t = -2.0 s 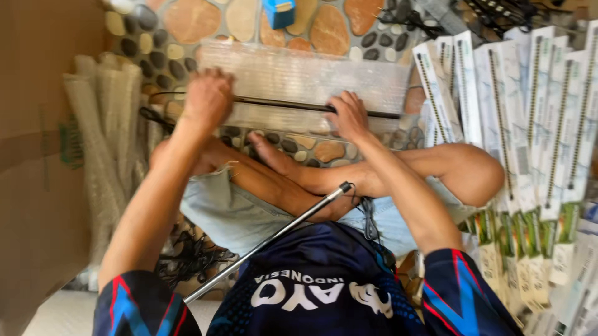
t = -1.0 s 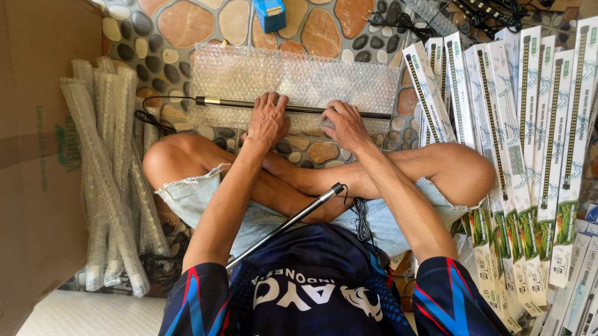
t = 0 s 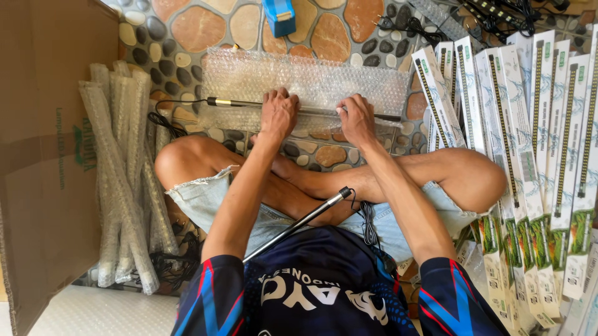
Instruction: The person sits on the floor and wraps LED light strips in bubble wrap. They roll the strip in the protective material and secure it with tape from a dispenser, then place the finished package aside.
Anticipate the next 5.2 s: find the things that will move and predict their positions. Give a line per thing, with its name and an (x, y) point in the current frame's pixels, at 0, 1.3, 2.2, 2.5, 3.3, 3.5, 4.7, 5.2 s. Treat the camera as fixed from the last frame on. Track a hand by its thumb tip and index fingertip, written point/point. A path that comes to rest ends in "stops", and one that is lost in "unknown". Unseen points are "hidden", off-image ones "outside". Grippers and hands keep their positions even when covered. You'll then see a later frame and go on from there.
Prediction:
black LED light strip with cord: (304, 110) (310, 90) (214, 118) (238, 127) (265, 136) (266, 140) (269, 118) (273, 94)
bubble wrap sheet: (305, 91) (310, 81) (214, 118) (238, 127) (265, 136) (266, 140) (269, 118) (273, 94)
blue tape dispenser: (278, 13) (278, 13) (278, 13) outside (304, 25) stops
left hand: (299, 106)/(294, 106) (313, 87)/(293, 84) (228, 125)/(213, 118) (255, 151)/(246, 152) (281, 147)/(260, 131) (282, 147)/(270, 137) (292, 125)/(288, 130) (289, 114)/(284, 130)
right hand: (341, 110)/(340, 107) (351, 102)/(347, 89) (323, 8)/(330, 10) (266, 13)/(284, 8) (324, 50)/(328, 55) (321, 59)/(329, 58) (336, 67)/(341, 69) (291, 83)/(283, 59)

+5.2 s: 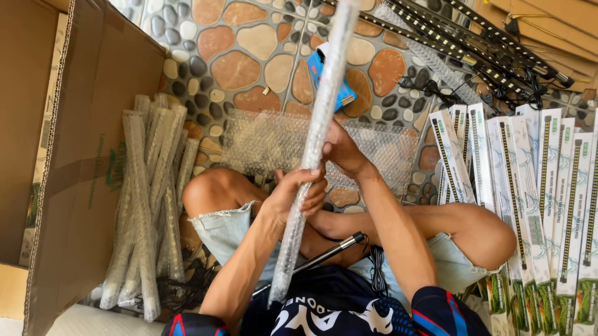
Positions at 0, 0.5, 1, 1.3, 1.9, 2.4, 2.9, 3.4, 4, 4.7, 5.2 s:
black LED light strip with cord: (313, 154) (294, 113) (290, 106) (300, 132) (117, 191) (138, 274) hidden hidden hidden hidden hidden
bubble wrap sheet: (313, 154) (294, 113) (290, 106) (300, 132) (117, 191) (138, 274) hidden hidden hidden hidden hidden
black LED light strip with cord: (304, 267) (304, 267) (304, 267) (304, 267) (266, 307) (383, 211) outside (328, 180) (322, 170) stops
left hand: (319, 166)/(312, 179) (311, 105)/(303, 109) (308, 100)/(301, 107) (311, 114)/(312, 118) (134, 216)/(105, 219) (319, 248)/(307, 204) (332, 235)/(352, 193) (207, 149)/(203, 147) (268, 153)/(267, 137) (307, 161)/(308, 160) (315, 186)/(310, 159)
right hand: (324, 140)/(316, 115) (350, 96)/(351, 93) (332, 131)/(341, 132) (298, 183)/(297, 170) (337, 270)/(341, 260) (396, 249)/(385, 229) unknown

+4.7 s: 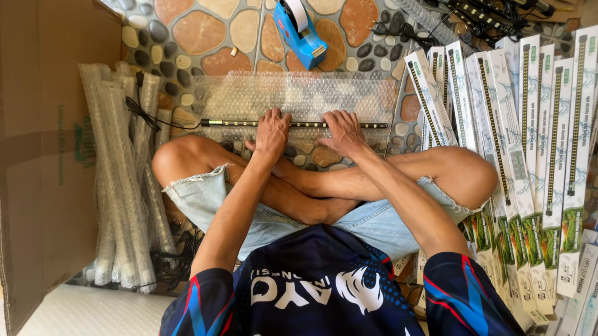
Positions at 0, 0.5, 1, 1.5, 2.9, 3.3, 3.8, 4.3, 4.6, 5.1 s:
black LED light strip with cord: (294, 124) (293, 124) (293, 124) (296, 121) (298, 125) (296, 123) (298, 103) (293, 91) (216, 126) (261, 138)
bubble wrap sheet: (293, 110) (293, 108) (293, 109) (293, 102) (300, 105) (297, 105) (299, 95) (292, 94) (216, 130) (263, 140)
left hand: (285, 123)/(286, 123) (296, 149)/(287, 120) (293, 143)/(288, 122) (288, 114)/(281, 111) (281, 109)/(276, 103) (312, 126)/(299, 118) (315, 112)/(307, 104) (295, 100)/(298, 92) (241, 121)/(232, 117) (282, 144)/(274, 152)
right hand: (316, 139)/(323, 122) (327, 142)/(328, 135) (332, 131)/(336, 130) (342, 129)/(346, 118) (346, 134)/(356, 126) (348, 131)/(354, 121) (317, 123)/(330, 95) (311, 103)/(321, 80) (321, 66)/(329, 68) (317, 49)/(319, 42)

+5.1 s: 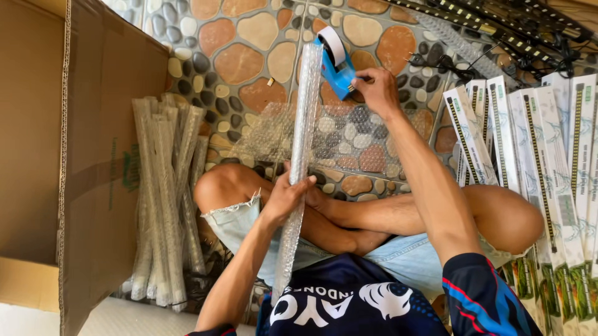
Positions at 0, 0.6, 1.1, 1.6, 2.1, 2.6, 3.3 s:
black LED light strip with cord: (298, 173) (306, 171) (304, 179) (305, 152) (310, 148) (287, 122) (285, 104)
bubble wrap sheet: (298, 173) (306, 171) (304, 179) (305, 152) (310, 148) (287, 122) (285, 104)
left hand: (317, 178)/(308, 184) (325, 175)/(315, 180) (317, 172)/(312, 184) (320, 158)/(312, 169) (323, 160)/(316, 170) (305, 108)/(299, 122) (307, 96)/(301, 113)
right hand: (354, 81)/(356, 74) (346, 100)/(357, 99) (350, 79)/(357, 71) (360, 99)/(365, 102) (309, 141)/(314, 116) (352, 85)/(356, 81) (313, 185)/(320, 169)

